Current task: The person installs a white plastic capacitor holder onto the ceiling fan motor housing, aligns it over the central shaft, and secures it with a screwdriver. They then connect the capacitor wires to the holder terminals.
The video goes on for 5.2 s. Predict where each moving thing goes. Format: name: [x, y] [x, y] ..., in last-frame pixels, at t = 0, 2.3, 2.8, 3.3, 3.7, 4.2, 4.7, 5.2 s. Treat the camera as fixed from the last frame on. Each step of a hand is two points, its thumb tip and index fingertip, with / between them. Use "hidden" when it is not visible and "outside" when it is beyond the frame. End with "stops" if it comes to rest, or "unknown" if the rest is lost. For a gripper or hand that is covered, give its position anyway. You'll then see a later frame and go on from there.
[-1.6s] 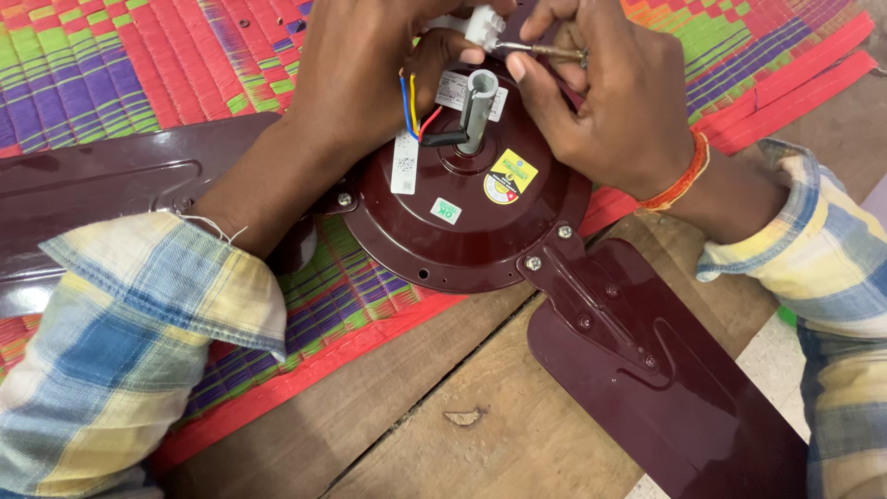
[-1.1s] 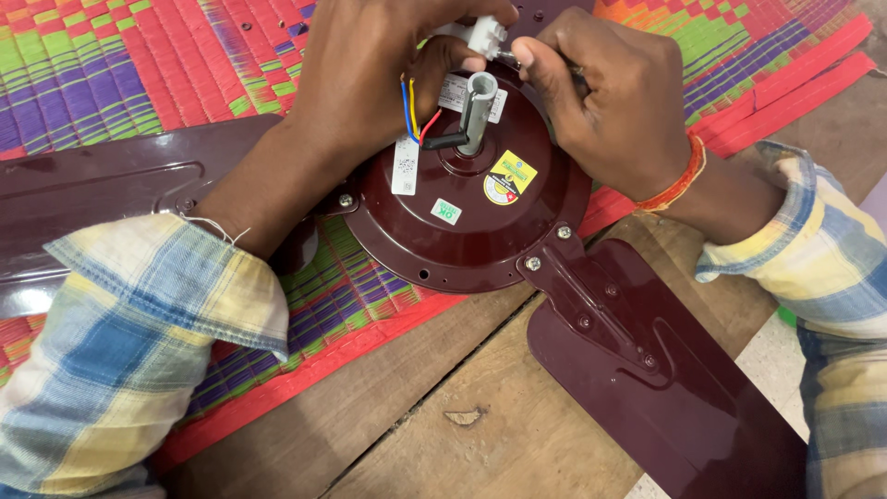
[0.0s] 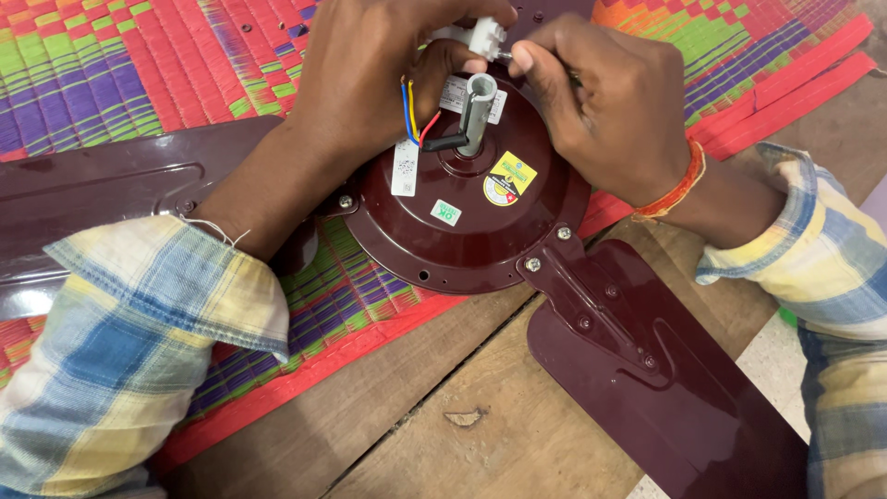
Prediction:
left hand: [445, 42]/[489, 12] [455, 47]/[482, 4] [463, 52]/[452, 23] [465, 52]/[471, 13] [465, 52]/[464, 12] [458, 51]/[456, 21] [460, 62]/[462, 25] [459, 50]/[461, 15]
right hand: [521, 50]/[538, 65] [530, 54]/[545, 51] [527, 57]/[552, 48] [519, 59]/[541, 51] [525, 55]/[546, 45] [523, 52]/[544, 46] [525, 60]/[543, 53] [523, 57]/[539, 51]

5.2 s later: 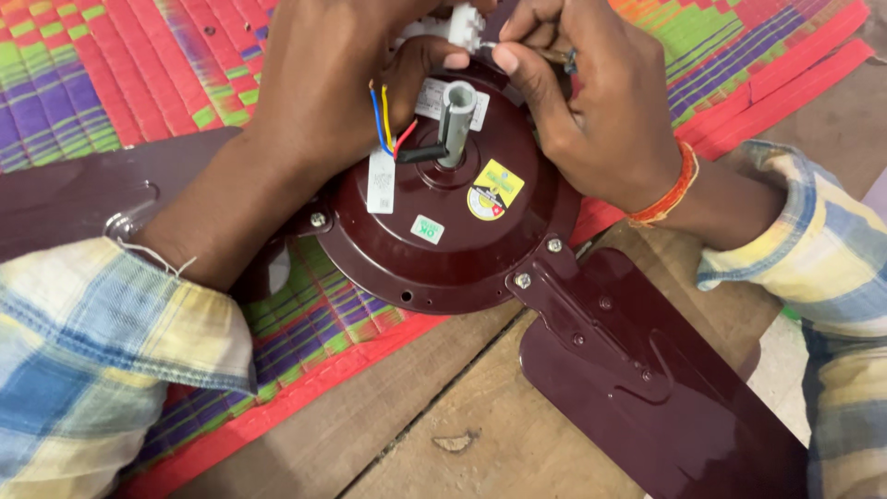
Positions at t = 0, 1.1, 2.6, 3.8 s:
small tester screwdriver: [549, 54] [546, 68] [528, 51] [544, 67]
left hand: [446, 47]/[446, 9] [425, 47]/[467, 13] [406, 52]/[457, 19] [412, 52]/[465, 18]

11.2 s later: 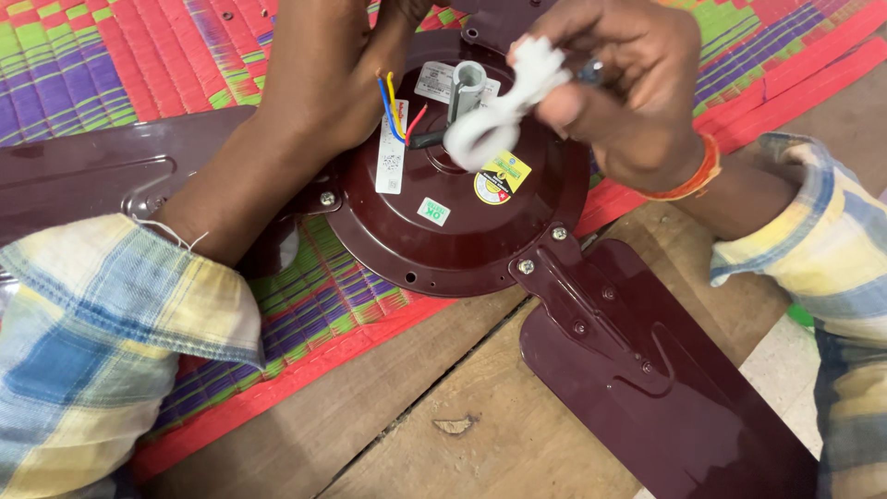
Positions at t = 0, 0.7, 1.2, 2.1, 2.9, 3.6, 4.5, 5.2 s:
white plastic capacitor holder: [513, 103] [514, 116] [534, 115] [502, 92] [497, 77] [488, 98] [480, 133] [477, 136]
small tester screwdriver: [590, 72] [593, 73] [596, 66] hidden hidden [583, 79] [569, 120] [564, 122]
left hand: outside/[408, 8] [443, 11]/[464, 38] [440, 116]/[462, 74] [446, 115]/[454, 74] [446, 122]/[445, 83] [437, 145]/[441, 87] [423, 133]/[435, 84] [440, 147]/[441, 85]
right hand: [554, 81]/[557, 77] [559, 131]/[539, 81] [597, 101]/[545, 77] [575, 58]/[540, 92] [546, 78]/[541, 95] [550, 97]/[543, 90] [502, 165]/[516, 143] [487, 147]/[510, 138]

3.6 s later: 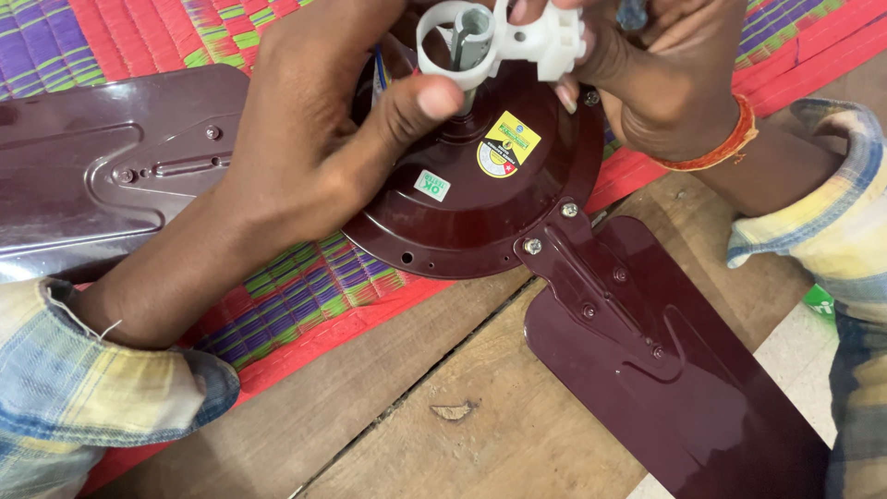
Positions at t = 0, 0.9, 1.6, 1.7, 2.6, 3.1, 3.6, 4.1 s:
white plastic capacitor holder: [504, 42] [493, 90] [489, 89] [490, 87] [495, 85] [512, 58] [504, 94] [503, 89]
small tester screwdriver: [631, 14] [608, 73] [600, 73] [601, 76] [599, 81] [610, 69] [609, 68] [602, 86]
left hand: [436, 110]/[443, 27] [419, 90]/[434, 23] [442, 107]/[442, 25] [442, 109]/[435, 28] [433, 98]/[422, 42] [439, 116]/[416, 46] [444, 105]/[447, 53] [433, 95]/[406, 45]
right hand: [584, 39]/[576, 27] [518, 130]/[538, 102] [501, 103]/[530, 93] [508, 110]/[531, 93] [541, 128]/[539, 75] [554, 75]/[555, 49] [549, 73]/[551, 73] [570, 133]/[545, 61]

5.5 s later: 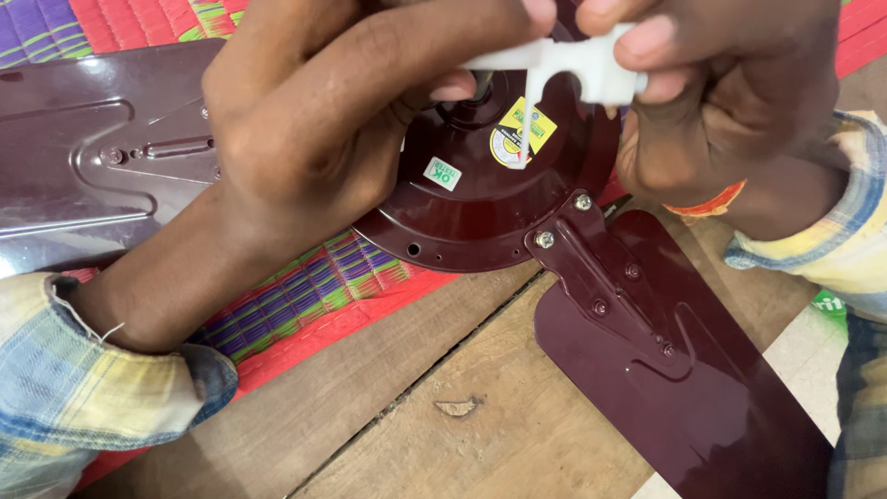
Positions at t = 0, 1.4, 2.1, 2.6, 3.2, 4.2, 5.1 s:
white plastic capacitor holder: [552, 60] [524, 43] [525, 45] [516, 56] [516, 54] [531, 29] [538, 18]
left hand: [436, 91]/[487, 24] [407, 64]/outside [439, 78]/[446, 19] [432, 79]/[438, 23] [441, 82]/[439, 22] [471, 84]/[435, 31] [476, 101]/[426, 35]
right hand: [650, 41]/[649, 22] [600, 86]/[634, 52] [590, 83]/[610, 44] [574, 90]/[583, 48] [586, 104]/[592, 39] [595, 60]/[578, 38] outside/[608, 43]

